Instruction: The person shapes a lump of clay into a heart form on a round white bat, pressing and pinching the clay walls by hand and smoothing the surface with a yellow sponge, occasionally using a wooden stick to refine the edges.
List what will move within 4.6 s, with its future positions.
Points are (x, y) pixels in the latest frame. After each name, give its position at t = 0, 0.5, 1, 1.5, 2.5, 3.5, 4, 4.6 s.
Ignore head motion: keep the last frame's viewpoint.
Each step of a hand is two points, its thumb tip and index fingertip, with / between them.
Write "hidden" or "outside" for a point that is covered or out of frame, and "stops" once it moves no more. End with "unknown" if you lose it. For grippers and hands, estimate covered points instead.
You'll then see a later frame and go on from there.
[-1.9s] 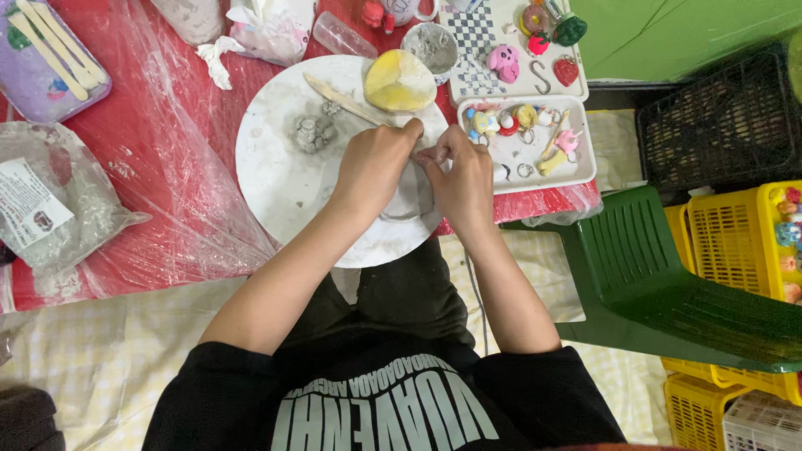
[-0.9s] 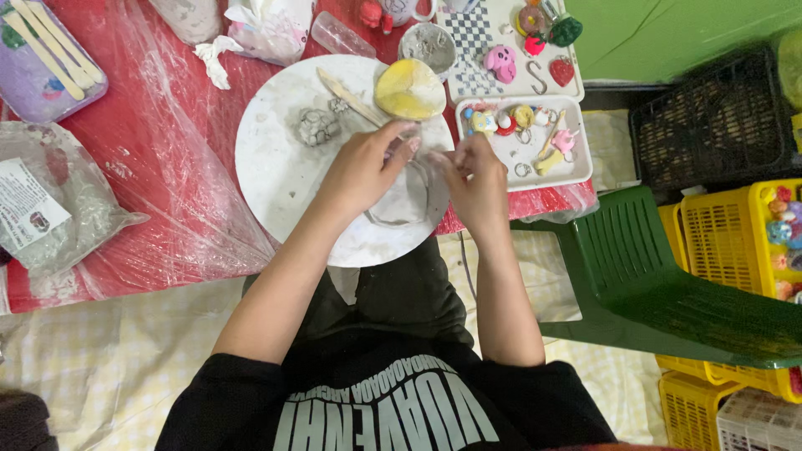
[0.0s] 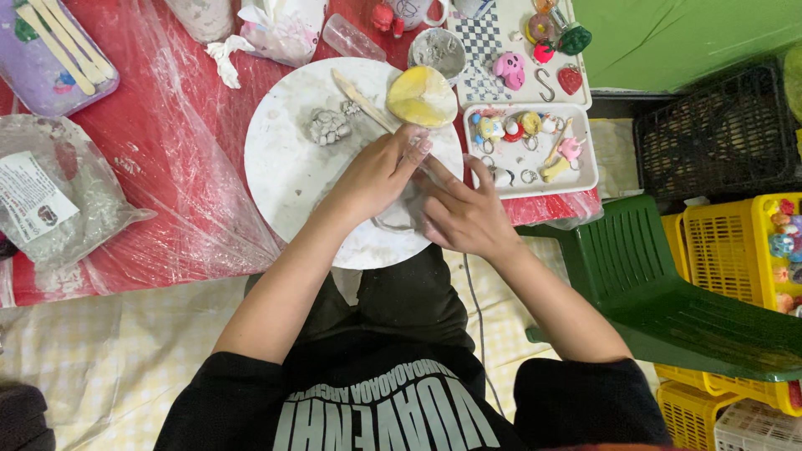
left hand: (427, 141)/(420, 128) (426, 140)/(418, 133) (425, 140)/(419, 136) (423, 137)/(419, 138) (420, 136)/(421, 133) (418, 133)/(416, 127) (409, 129)/(404, 107) (413, 145)/(410, 118)
right hand: (426, 217)/(439, 207) (425, 218)/(441, 208) (421, 223)/(446, 209) (424, 222)/(452, 209) (424, 220)/(444, 209) (440, 201)/(455, 182) (431, 197)/(450, 169) (435, 194)/(453, 194)

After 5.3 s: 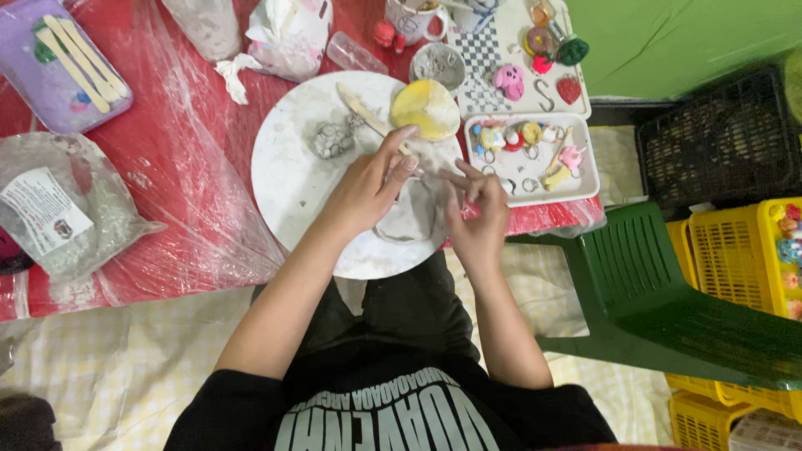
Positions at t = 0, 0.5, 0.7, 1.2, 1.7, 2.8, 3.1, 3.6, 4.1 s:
heart-shaped clay dish: (406, 209) (404, 212) (400, 215) (389, 224) stops
left hand: (412, 161)/(412, 128) (414, 165)/(419, 140) (415, 166)/(423, 143) (359, 208)/(360, 177) (340, 203)/(353, 179) (362, 228)/(357, 186) (370, 269)/(365, 192) (378, 256)/(366, 190) (375, 266)/(370, 189)
right hand: (451, 190)/(471, 199) (447, 214)/(463, 221) (446, 216)/(465, 218) (438, 221)/(455, 216) (436, 223)/(449, 216) (438, 240)/(462, 241) (422, 250)/(460, 225) (388, 268)/(418, 265) (389, 251)/(419, 250)

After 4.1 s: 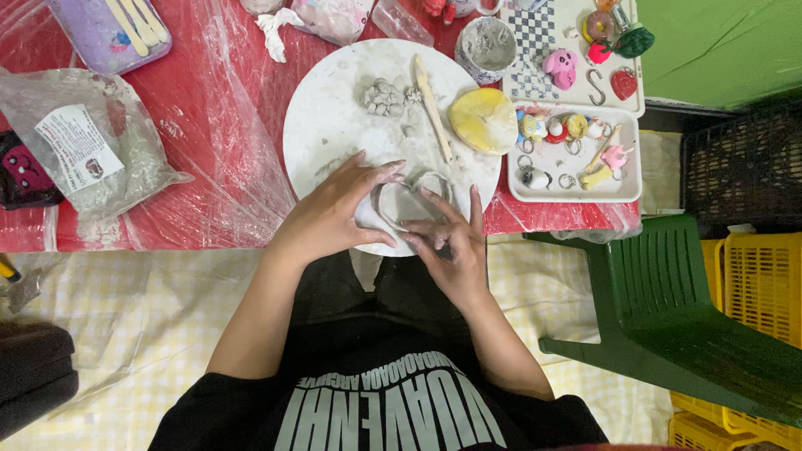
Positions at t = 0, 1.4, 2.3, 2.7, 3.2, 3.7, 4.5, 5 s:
heart-shaped clay dish: (414, 203) (402, 208) (379, 202) (373, 198) (355, 186) stops
yellow sponge: (484, 121) (484, 121) (484, 121) (481, 170) (486, 185) (495, 201) (522, 217) (512, 223)
wooden sculpting stick: (434, 109) (434, 109) (434, 109) (434, 109) (434, 109) (434, 109) (452, 145) (363, 65)
left hand: (393, 246)/(397, 166) (362, 209)/(350, 163) (394, 240)/(370, 191) (379, 238)/(363, 190) (320, 184)/(324, 145) (334, 203)/(327, 168) (422, 173)/(422, 165) (357, 56)/(343, 33)
right hand: (409, 233)/(440, 235) (447, 227)/(468, 220) (451, 226)/(476, 224) (447, 217)/(458, 204) (495, 195)/(537, 185) (478, 207)/(513, 184) (514, 218)/(522, 197) (532, 220)/(520, 199)

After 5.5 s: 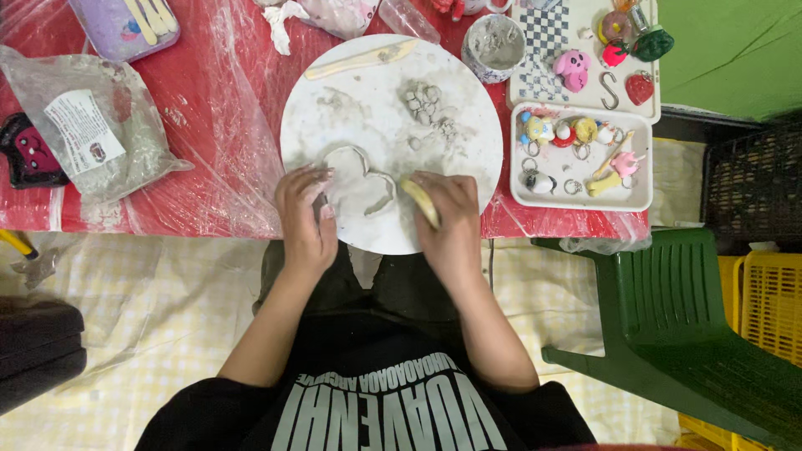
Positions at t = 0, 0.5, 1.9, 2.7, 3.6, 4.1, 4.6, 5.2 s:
heart-shaped clay dish: (356, 183) (366, 191) (379, 200) (380, 198) (379, 196) (351, 179) (371, 194) (371, 194)
yellow sponge: (421, 202) (423, 218) (432, 228) (432, 233) (506, 182) (510, 153) (486, 185) (465, 207)
left hand: (331, 203)/(325, 179) (348, 217)/(342, 194) (396, 240)/(387, 192) (393, 239)/(378, 200) (391, 241)/(384, 203) (366, 228)/(358, 183) (353, 223)/(292, 129) (301, 200)/(259, 153)
right hand: (419, 208)/(414, 175) (426, 224)/(429, 201) (433, 233)/(446, 224) (431, 235)/(447, 232) (508, 187)/(519, 168) (509, 155)/(528, 138) (485, 182)/(499, 171) (471, 209)/(485, 197)

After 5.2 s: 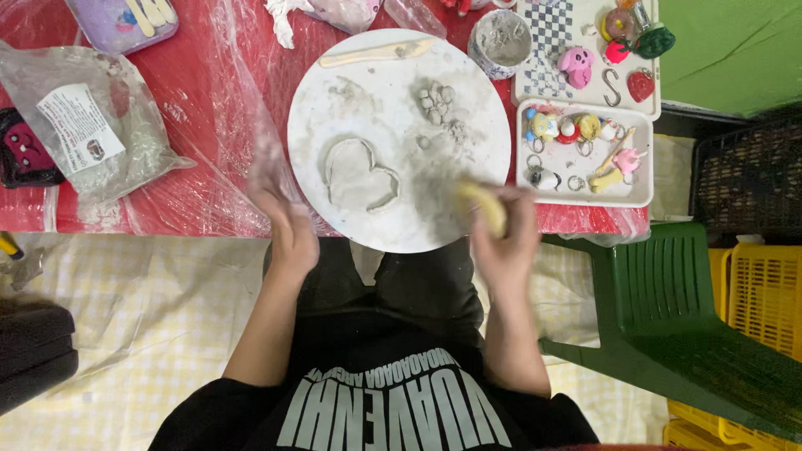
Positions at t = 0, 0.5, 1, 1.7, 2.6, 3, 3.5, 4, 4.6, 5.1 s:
yellow sponge: (481, 207) (487, 109) stops
lump of gray clay scraps: (436, 103) (436, 103) (436, 103) (436, 103) (430, 101) (427, 97) (426, 99) (427, 103) (427, 97) (419, 93)
left hand: (303, 197)/(259, 149) (321, 218)/(289, 171) (326, 224)/(304, 179) (304, 188)/(300, 154) (423, 114)/(428, 79) (420, 117)/(418, 78) (418, 114)/(422, 76) (418, 117)/(425, 81) (417, 116)/(429, 77) (420, 101)/(403, 72)
right hand: (474, 205)/(488, 193) (465, 128)/(480, 108) (432, 159)/(431, 144) (462, 79)/(448, 58) (448, 108)/(439, 91) (463, 93)/(458, 75) (445, 104)/(446, 88) (441, 90)/(447, 81) (447, 78)/(441, 63) (421, 119)/(423, 81)

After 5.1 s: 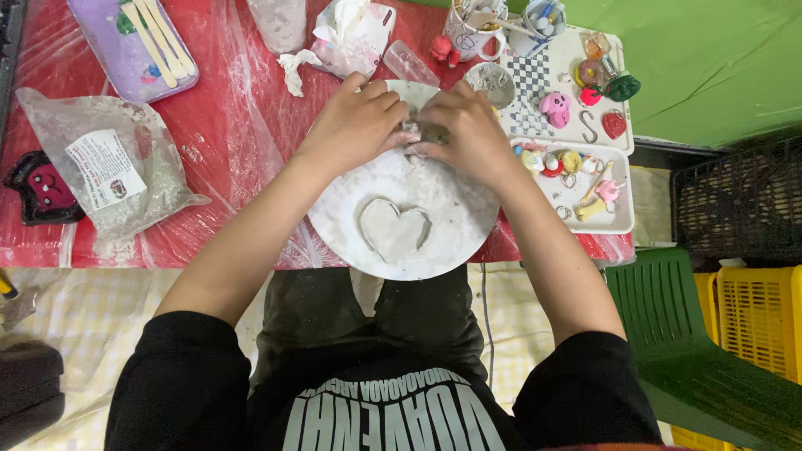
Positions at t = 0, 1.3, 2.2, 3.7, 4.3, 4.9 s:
lump of gray clay scraps: (415, 133) (402, 135) (401, 134) (390, 138) stops
small piece of gray clay: hidden hidden hidden (386, 128) (418, 132) (408, 193)
left hand: (415, 140)/(400, 114) (405, 150)/(387, 120) (403, 131)/(390, 122) (382, 144)/(375, 125) (372, 178)/(370, 166) (399, 215)/(401, 193)
right hand: (417, 156)/(417, 122) (407, 156)/(408, 129) (400, 153)/(406, 129) (400, 139)/(394, 127) (427, 149)/(424, 129) (419, 214)/(406, 186)

